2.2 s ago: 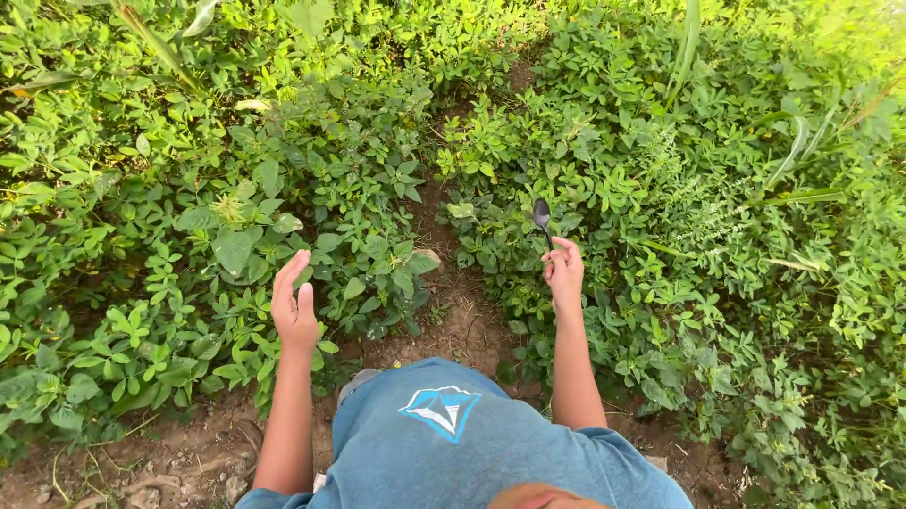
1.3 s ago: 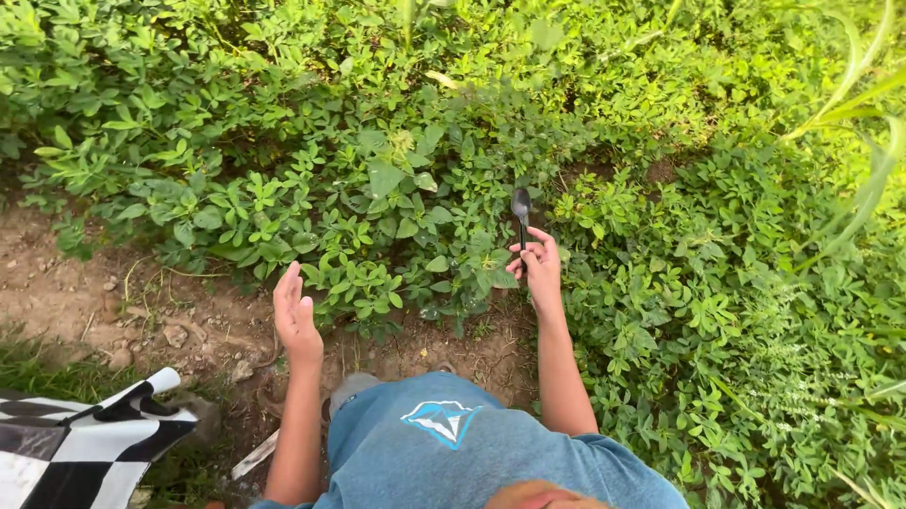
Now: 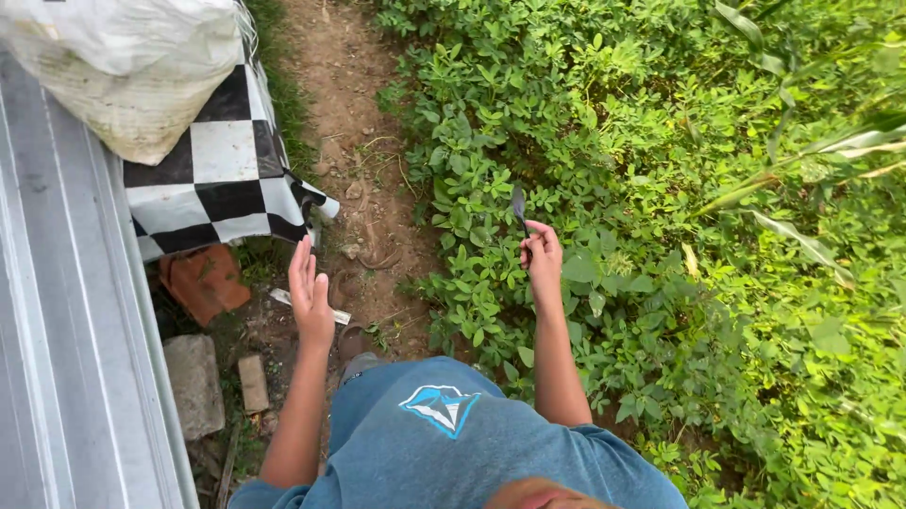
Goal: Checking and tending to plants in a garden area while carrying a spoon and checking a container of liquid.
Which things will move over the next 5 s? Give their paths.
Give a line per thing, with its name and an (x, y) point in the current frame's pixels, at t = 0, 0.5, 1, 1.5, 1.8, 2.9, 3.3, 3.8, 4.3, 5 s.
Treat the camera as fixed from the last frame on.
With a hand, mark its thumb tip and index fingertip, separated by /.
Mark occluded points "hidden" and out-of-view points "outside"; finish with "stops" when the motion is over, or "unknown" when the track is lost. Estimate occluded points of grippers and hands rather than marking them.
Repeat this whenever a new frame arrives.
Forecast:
black plastic spoon: (522, 219) (496, 223) (472, 152) (386, 90) (373, 65) outside outside outside outside outside
left hand: (322, 272)/(301, 241) (334, 304)/(320, 276) (292, 207)/(283, 182) (232, 154)/(226, 133) (232, 145)/(233, 128) outside outside outside outside outside
right hand: (531, 235)/(528, 222) (507, 238)/(500, 227) (481, 171)/(477, 158) (401, 103)/(394, 92) (388, 78)/(380, 67) outside outside outside outside outside

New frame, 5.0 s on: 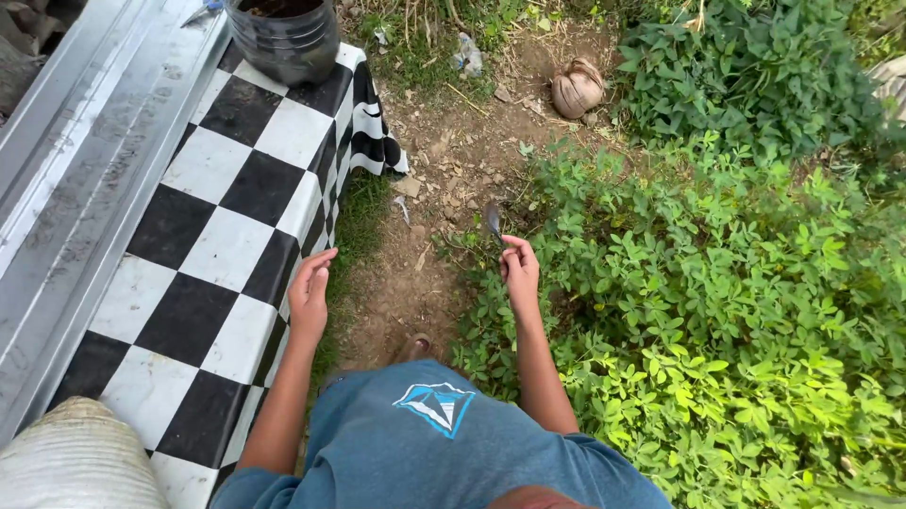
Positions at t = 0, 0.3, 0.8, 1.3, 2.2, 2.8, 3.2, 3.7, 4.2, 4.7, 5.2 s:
black plastic spoon: (497, 235) (480, 214) (477, 172) (412, 74) (400, 3) outside outside (273, 17) outside outside outside
left hand: (322, 262)/(333, 249) (353, 239)/(359, 223) (342, 186)/(349, 173) (282, 92)/(287, 78) (242, 39)/(225, 23) outside (222, 3)/outside (247, 97)/(219, 105) (210, 21)/(184, 20) outside outside
right hand: (507, 246)/(503, 234) (492, 230)/(486, 218) (487, 186)/(482, 176) (424, 86)/(419, 74) (416, 16)/(405, 5) outside outside (293, 27)/(291, 36) outside outside outside

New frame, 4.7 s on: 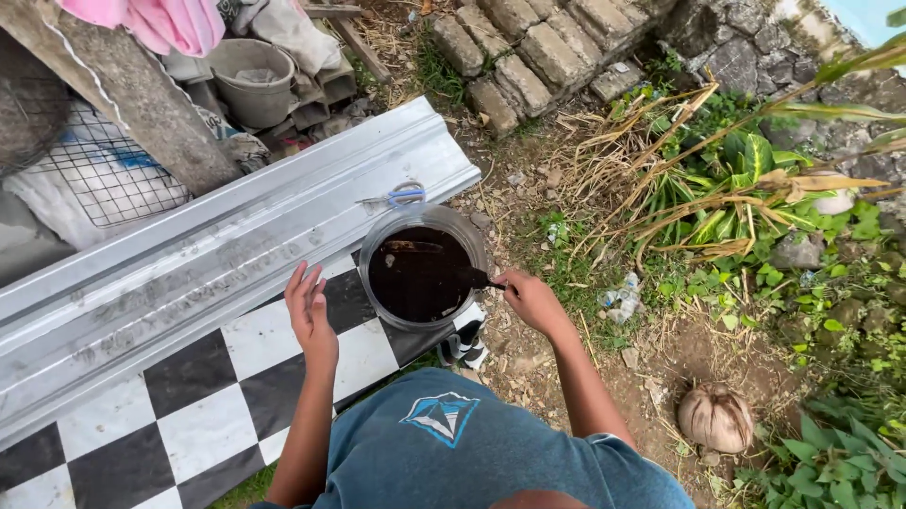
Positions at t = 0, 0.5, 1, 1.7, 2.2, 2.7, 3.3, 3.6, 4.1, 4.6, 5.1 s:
black plastic spoon: (490, 283) (475, 264) (448, 244) (474, 263) (426, 227) (473, 276) (448, 248) (411, 235) (461, 253) (481, 279) (438, 250)
left hand: (316, 290)/(315, 269) (313, 316)/(309, 296) (293, 345)/(287, 324) (326, 310)/(325, 290) (276, 359)/(268, 339) (315, 326)/(313, 306) (296, 343)/(291, 321) (272, 365)/(266, 344) (306, 330)/(304, 309) (351, 306)/(352, 287) (298, 366)/(297, 346)
right hand: (506, 288)/(498, 279) (497, 271)/(484, 260) (463, 247)/(450, 236) (492, 270)/(478, 253) (451, 232)/(435, 220) (488, 281)/(479, 271) (467, 255)/(455, 242) (433, 241)/(420, 230) (479, 259)/(468, 247) (497, 286)/(486, 274) (456, 255)/(443, 243)

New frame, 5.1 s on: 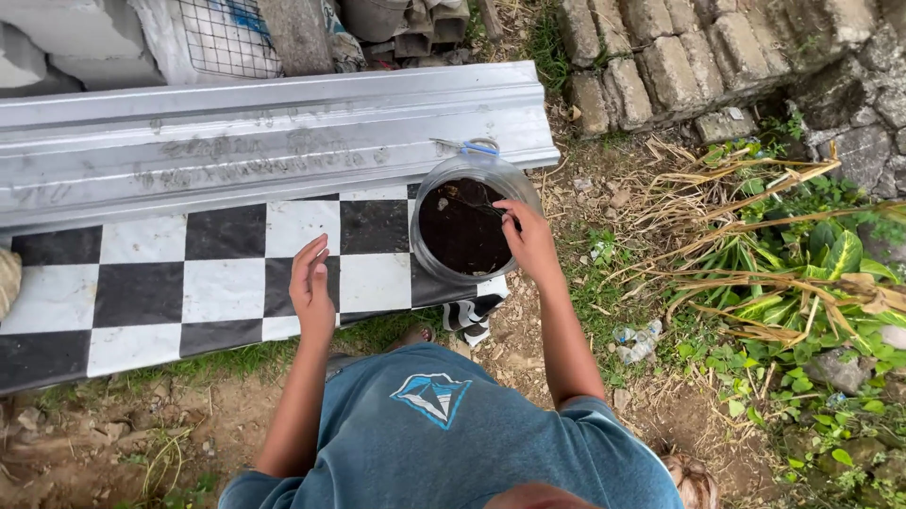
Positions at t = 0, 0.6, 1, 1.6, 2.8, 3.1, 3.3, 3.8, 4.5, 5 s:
black plastic spoon: (490, 206) (378, 255) (277, 337) (77, 477) outside outside outside outside outside outside
left hand: (319, 260)/(324, 242) (190, 393)/(192, 369) outside outside outside outside outside outside outside outside
right hand: (505, 218)/(497, 202) (401, 263)/(388, 251) (302, 340)/(284, 332) (95, 458)/(75, 468) outside outside outside outside outside outside

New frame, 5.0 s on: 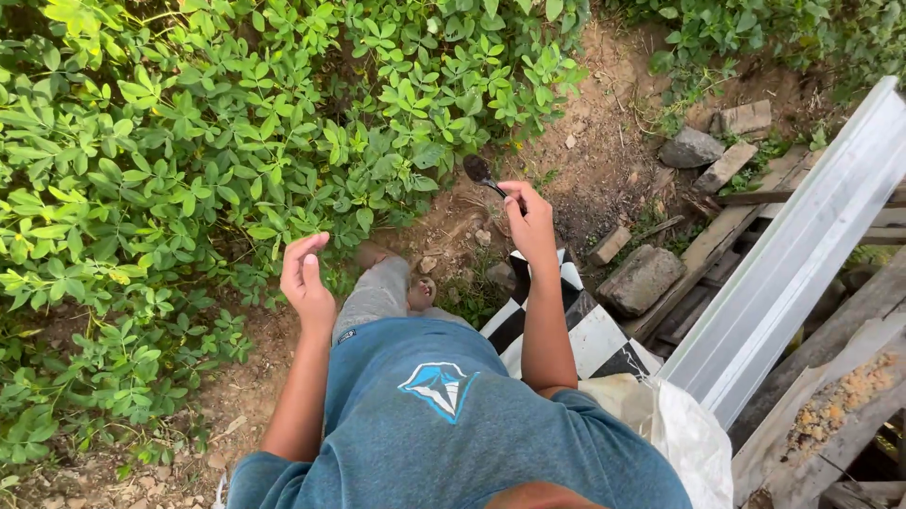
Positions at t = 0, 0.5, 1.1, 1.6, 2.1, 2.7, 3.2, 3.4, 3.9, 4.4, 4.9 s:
black plastic spoon: (491, 182) (461, 120) (444, 63) (455, 79) (434, 74) (358, 23) hidden hidden hidden (421, 36) (437, 14)
left hand: (310, 254)/(318, 239) (302, 168)/(309, 156) (339, 118)/(336, 108) (387, 144)/(380, 138) (371, 137)/(361, 127) (361, 143)/(353, 137) (361, 144)/(356, 138) (362, 145)/(357, 139) (365, 136)/(359, 129) (377, 132)/(369, 121) (393, 167)/(377, 152)
right hand: (507, 198)/(502, 185) (477, 129)/(470, 118) (460, 63)/(452, 55) (465, 80)/(460, 76) (443, 73)/(438, 69) (372, 26)/(365, 22) unknown

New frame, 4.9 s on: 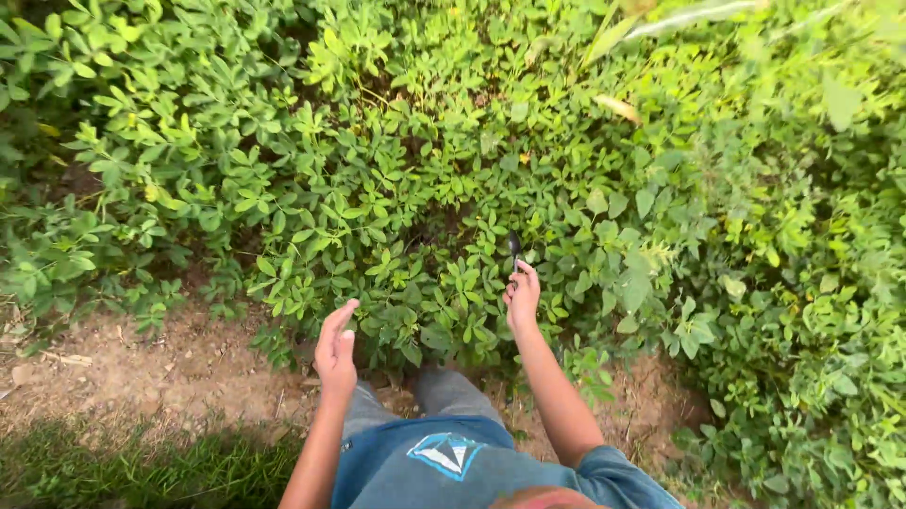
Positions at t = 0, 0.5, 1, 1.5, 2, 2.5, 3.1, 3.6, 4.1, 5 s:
black plastic spoon: (514, 256) (528, 280) (549, 269) (502, 281) (471, 270) (222, 296) (79, 382) outside outside outside
left hand: (354, 332)/(357, 309) (329, 376)/(330, 352) (335, 386)/(337, 363) (320, 422)/(323, 401) (202, 454)/(205, 430) outside outside outside outside outside
right hand: (516, 274)/(518, 260) (531, 290)/(532, 277) (563, 279)/(552, 270) (509, 289)/(506, 279) (470, 283)/(471, 270) (240, 312)/(232, 297) (102, 384)/(85, 376) (16, 344)/outside outside outside

